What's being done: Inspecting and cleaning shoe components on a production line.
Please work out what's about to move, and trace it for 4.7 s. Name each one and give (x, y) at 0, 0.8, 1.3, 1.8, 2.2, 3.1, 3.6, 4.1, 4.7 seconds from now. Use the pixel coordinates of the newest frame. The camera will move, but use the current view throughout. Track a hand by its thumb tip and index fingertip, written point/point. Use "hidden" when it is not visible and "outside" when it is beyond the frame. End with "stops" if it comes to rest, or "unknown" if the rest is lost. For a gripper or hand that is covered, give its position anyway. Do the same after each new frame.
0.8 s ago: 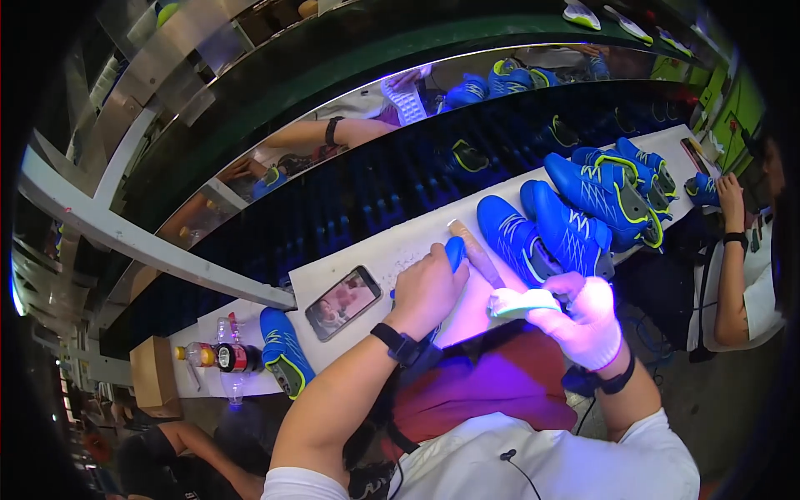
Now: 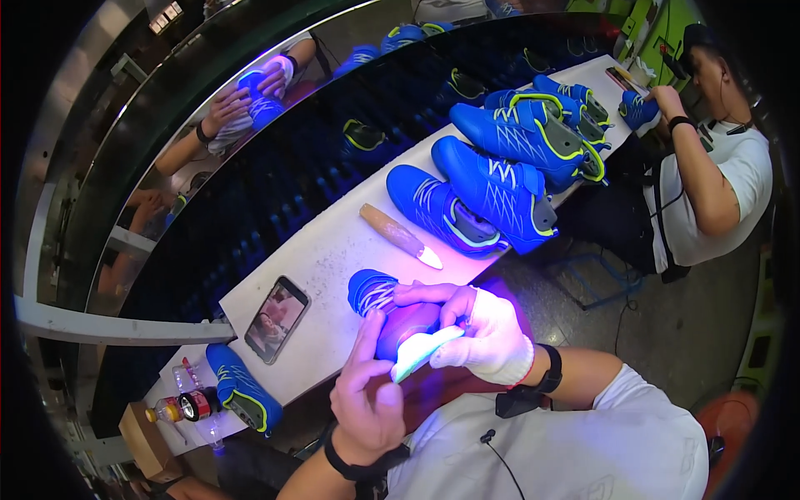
blue sneaker upper on a last: (392, 312) (374, 340) (356, 348) (347, 355) (410, 317) (436, 301) (453, 298) (334, 311) (328, 286)
white and lime shoe sole: (425, 349) (398, 387) (375, 393) (372, 383) (423, 364) (470, 341) (472, 332) (381, 290) hidden
left hand: (399, 374)/(383, 367) (345, 397)/(348, 371) (374, 415)/(338, 385) (369, 395)/(315, 347) (393, 378)/(381, 331) (460, 353)/(433, 342) (447, 348)/(424, 328) (374, 345)/(342, 271) (366, 301)/(320, 272)
right hand: (431, 363)/(444, 335) (407, 378)/(412, 347) (390, 374)/(400, 344) (374, 365)/(378, 358) (426, 400)/(413, 334) (455, 366)/(459, 308) (491, 345)/(490, 291) (374, 332)/(360, 249) (314, 235)/(313, 246)

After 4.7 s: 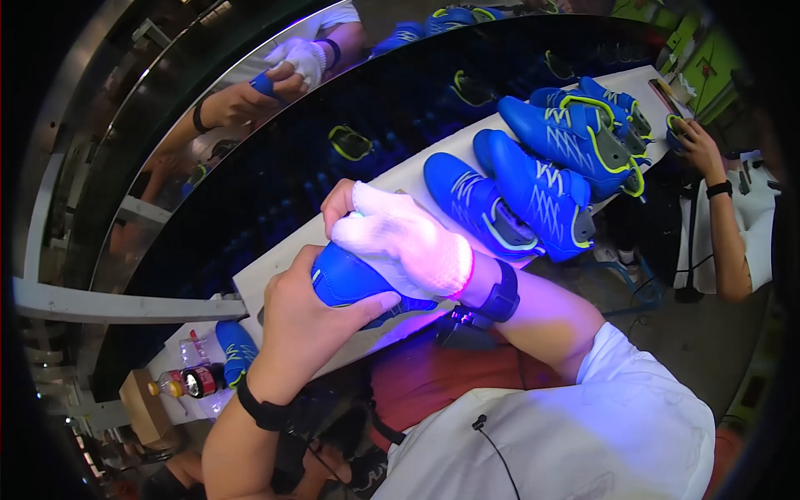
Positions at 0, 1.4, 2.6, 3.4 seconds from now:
blue sneaker upper on a last: (349, 145) (349, 145) (353, 246) (390, 284)
white and lime shoe sole: hidden outside outside (471, 308)
left hand: (390, 300)/(343, 264) (371, 402)/(312, 373) (314, 252)/(338, 248) (394, 263)/(371, 251)

